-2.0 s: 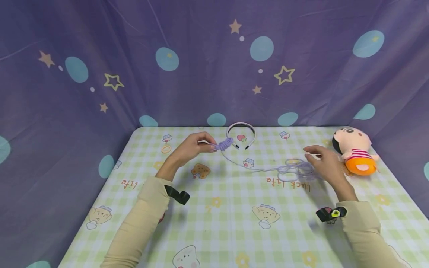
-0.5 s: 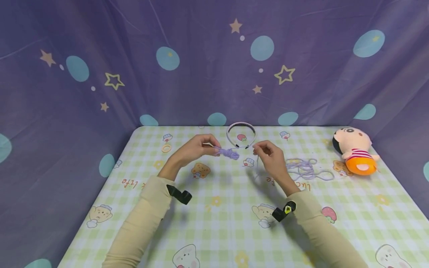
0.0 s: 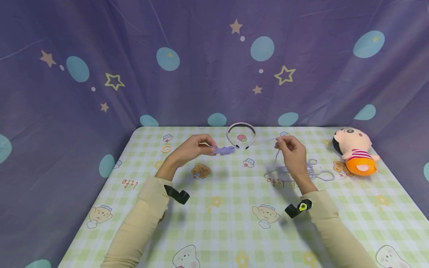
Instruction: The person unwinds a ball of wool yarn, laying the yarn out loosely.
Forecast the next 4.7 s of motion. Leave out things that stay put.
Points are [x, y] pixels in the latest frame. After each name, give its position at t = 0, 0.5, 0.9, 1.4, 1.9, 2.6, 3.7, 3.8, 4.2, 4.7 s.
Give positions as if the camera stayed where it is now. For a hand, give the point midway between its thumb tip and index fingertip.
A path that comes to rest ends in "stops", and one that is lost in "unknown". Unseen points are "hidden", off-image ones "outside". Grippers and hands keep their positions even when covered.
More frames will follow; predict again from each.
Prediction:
right hand: [273, 139] [296, 139] [313, 139] [332, 139] [337, 141] [310, 160] [249, 153] [244, 155] [233, 162] [247, 159]

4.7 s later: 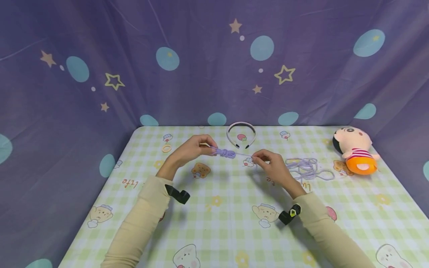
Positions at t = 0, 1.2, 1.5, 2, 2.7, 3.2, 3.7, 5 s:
right hand: [247, 158] [284, 145] [295, 144] [309, 144] [329, 144] [340, 142] [338, 146] [279, 150]

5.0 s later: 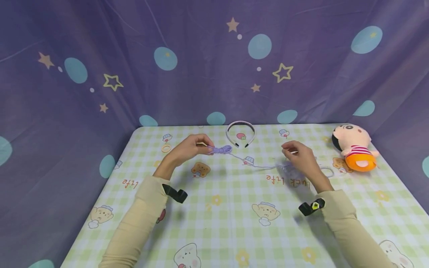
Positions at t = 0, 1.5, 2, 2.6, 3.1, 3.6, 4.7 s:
purple wool yarn: [222, 150] [222, 150] [221, 148] [220, 159] [213, 156] [212, 156] [213, 150]
right hand: [278, 148] [261, 146] [281, 142] [290, 138] [298, 137] [314, 136] [341, 140]

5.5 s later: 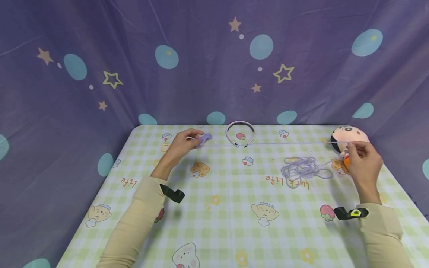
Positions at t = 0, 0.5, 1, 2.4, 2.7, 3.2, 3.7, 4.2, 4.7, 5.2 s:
purple wool yarn: [204, 138] [208, 138] [211, 141] [214, 138] [211, 139] [216, 140] [214, 144] [211, 142] stops
left hand: [197, 137] [200, 137] [206, 140] [207, 138] [205, 136] [208, 140] [209, 143] [206, 140] [204, 140] [202, 140]
right hand: [345, 143] [322, 156] [307, 157] [217, 164] [228, 160] [246, 146] [261, 134] [285, 131] [314, 131] [333, 131]

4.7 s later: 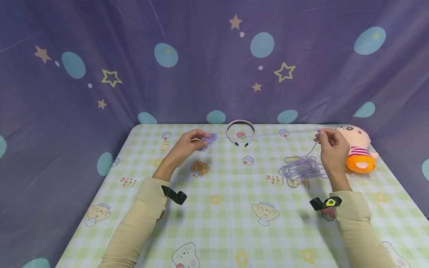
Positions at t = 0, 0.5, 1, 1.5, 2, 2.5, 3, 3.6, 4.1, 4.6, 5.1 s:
right hand: [315, 130] [334, 131] [322, 142] [307, 155] [306, 146] [291, 141] [272, 138] [247, 139] [226, 149] [229, 148] [244, 139]

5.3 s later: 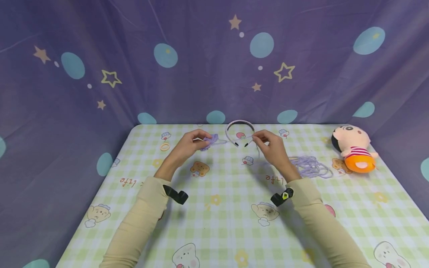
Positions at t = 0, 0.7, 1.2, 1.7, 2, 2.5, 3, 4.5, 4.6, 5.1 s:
right hand: [248, 137] [271, 125] [302, 123] [332, 120] [344, 120] [332, 133] [312, 155] [231, 152] [227, 155] [235, 162]

